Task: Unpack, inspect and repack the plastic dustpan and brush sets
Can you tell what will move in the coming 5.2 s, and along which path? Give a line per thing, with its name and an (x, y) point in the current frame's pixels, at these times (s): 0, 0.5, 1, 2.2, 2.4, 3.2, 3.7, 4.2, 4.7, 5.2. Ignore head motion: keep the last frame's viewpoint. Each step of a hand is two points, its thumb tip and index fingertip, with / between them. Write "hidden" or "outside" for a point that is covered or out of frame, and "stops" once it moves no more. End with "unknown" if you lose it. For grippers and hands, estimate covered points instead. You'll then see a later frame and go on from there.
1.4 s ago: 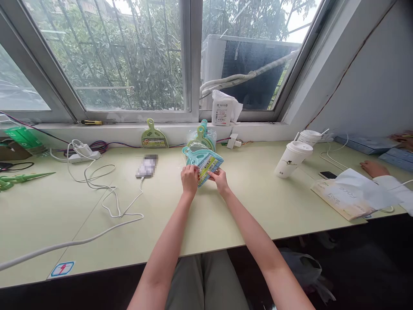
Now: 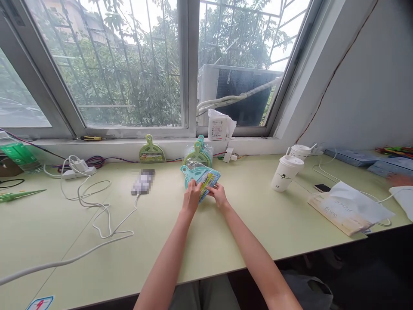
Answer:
teal dustpan and brush set in bag: (202, 179) (193, 185) (204, 174) (186, 192) (190, 181) (206, 171) (206, 172) (204, 173) (198, 174) (195, 179)
left hand: (198, 190)/(203, 184) (198, 189)/(200, 177) (202, 185)/(188, 176) unknown
right hand: (206, 186)/(207, 183) (201, 190)/(201, 186) (210, 182)/(211, 179) (199, 196)/(196, 191) (200, 191)/(199, 187) (211, 182)/(212, 178) (211, 182)/(212, 178) (211, 182)/(211, 180) (215, 180)/(211, 182) (209, 186)/(207, 185)

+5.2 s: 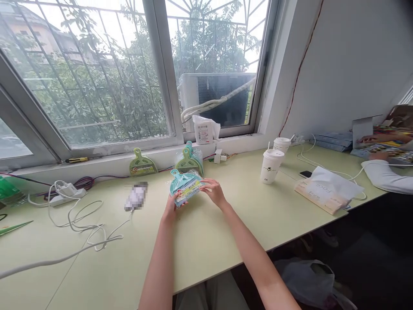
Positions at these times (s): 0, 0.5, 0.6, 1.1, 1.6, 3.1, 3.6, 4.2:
teal dustpan and brush set in bag: (187, 186) (193, 187) (193, 186) (195, 180) (190, 186) (143, 169) (141, 166) (141, 166)
yellow printed label card: hidden hidden hidden hidden hidden (176, 177) (176, 177) (185, 175)
left hand: (181, 191)/(180, 189) (189, 192)/(188, 188) (189, 191)/(185, 186) (188, 191)/(185, 184) (180, 198)/(177, 193) (144, 203)/(150, 200) (146, 202)/(152, 200) (149, 201)/(155, 199)
right hand: (201, 190)/(199, 189) (205, 187)/(204, 185) (205, 187)/(205, 186) (208, 184)/(209, 177) (201, 193)/(202, 187) (153, 172)/(157, 167) (155, 174)/(155, 170) (200, 173)/(204, 172)

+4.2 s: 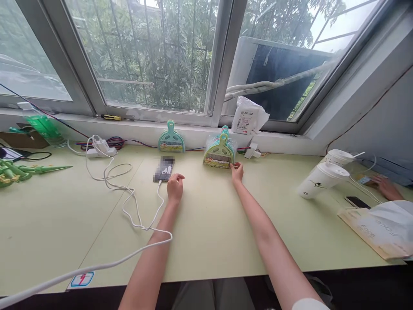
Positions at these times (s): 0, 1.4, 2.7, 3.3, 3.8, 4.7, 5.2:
light green dustpan: (219, 152) (195, 176) (202, 180) (216, 178) (218, 174) (228, 173) (228, 181)
green brush with gray bristles: (219, 153) (196, 175) (204, 180) (217, 177) (220, 174) (229, 176) (231, 182)
yellow printed label card: (217, 162) (199, 185) (206, 191) (223, 185) (226, 181) (236, 184) (237, 187)
clear plastic bag: (219, 152) (195, 177) (201, 181) (214, 178) (216, 175) (224, 174) (222, 178)
left hand: (179, 179)/(185, 179) (184, 174)/(184, 178) (191, 178)/(191, 178) (203, 179)/(204, 179) (204, 175)/(206, 174) (221, 182)/(221, 178) (208, 176)/(209, 175)
right hand: (232, 164)/(236, 164) (223, 166)/(216, 159) (214, 188)/(213, 191) (239, 184)/(235, 184) (238, 187)/(230, 182) (235, 182)/(238, 180) (237, 183)/(238, 180)

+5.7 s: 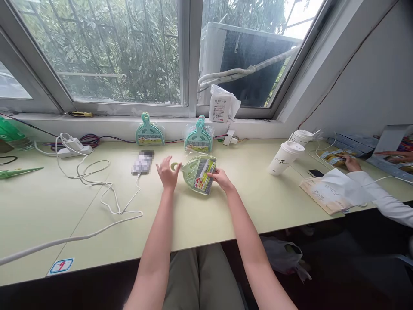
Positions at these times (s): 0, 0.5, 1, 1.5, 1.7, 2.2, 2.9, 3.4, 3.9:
light green dustpan: (197, 173) (210, 165) (202, 171) (211, 178) (212, 178) (210, 174) (212, 174) (211, 179) (214, 179)
green brush with gray bristles: (198, 173) (210, 165) (202, 173) (204, 180) (205, 180) (203, 177) (206, 176) (210, 178) (212, 178)
yellow printed label card: (205, 176) (215, 170) (216, 167) (250, 175) stops
clear plastic bag: (189, 169) (164, 169) (163, 166) stops
left hand: (180, 163)/(174, 159) (155, 165)/(143, 160) (193, 168)/(190, 163) (197, 169)/(198, 165) (199, 169)/(202, 165) (197, 168)/(199, 163) (199, 168)/(203, 161) (198, 172)/(201, 165) (200, 172)/(204, 166)
right hand: (206, 173)/(206, 170) (216, 168)/(219, 166) (218, 166)/(216, 172) (208, 167)/(208, 169) (209, 169)/(209, 168) (204, 167)/(207, 168) (208, 166)/(211, 168) (210, 167)/(212, 171) (218, 166)/(216, 170)

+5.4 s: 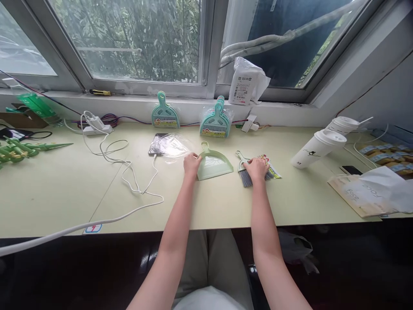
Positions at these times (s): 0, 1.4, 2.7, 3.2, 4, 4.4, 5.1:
light green dustpan: (214, 164) (228, 166) (207, 149) (204, 149) (208, 148) (210, 149) (219, 152)
green brush with gray bristles: (248, 172) (230, 167) (208, 149) (205, 149) (208, 148) (210, 148) (219, 151)
yellow printed label card: (273, 171) (273, 171) (227, 158) (226, 156) (220, 152) (219, 152) (228, 154)
left hand: (199, 156)/(198, 157) (210, 161)/(215, 163) (201, 151)/(199, 147) (199, 150)/(195, 146) (209, 156)/(203, 146) (209, 156)/(205, 147) (197, 154)/(195, 150)
right hand: (246, 163)/(249, 163) (221, 164)/(219, 161) (231, 158)/(228, 156) (224, 159)/(223, 156) (215, 158)/(217, 149) (222, 154)/(226, 147) (228, 155)/(231, 149)

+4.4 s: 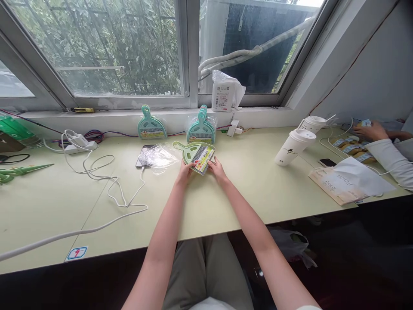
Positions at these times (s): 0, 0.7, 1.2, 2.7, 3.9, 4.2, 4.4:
light green dustpan: (197, 157) (206, 159) (211, 164) (205, 156) (207, 150) stops
green brush with gray bristles: (197, 156) (205, 158) (211, 163) (205, 155) (207, 150) stops
yellow printed label card: (203, 159) (212, 161) (218, 164) (209, 159) (212, 156) stops
clear plastic bag: (159, 158) (161, 159) (173, 158) (196, 152) (206, 151) (209, 150) (208, 153)
left hand: (196, 164)/(192, 156) (185, 163)/(183, 159) (188, 167)/(187, 162) (197, 159)/(199, 157) (204, 162)/(206, 157) (208, 165)/(208, 160) (206, 165)/(205, 160)
right hand: (208, 160)/(212, 154) (214, 161)/(217, 155) (220, 164)/(221, 158) (211, 162)/(214, 158) (214, 159)/(216, 156) (215, 159)/(217, 156) (213, 159)/(214, 158)

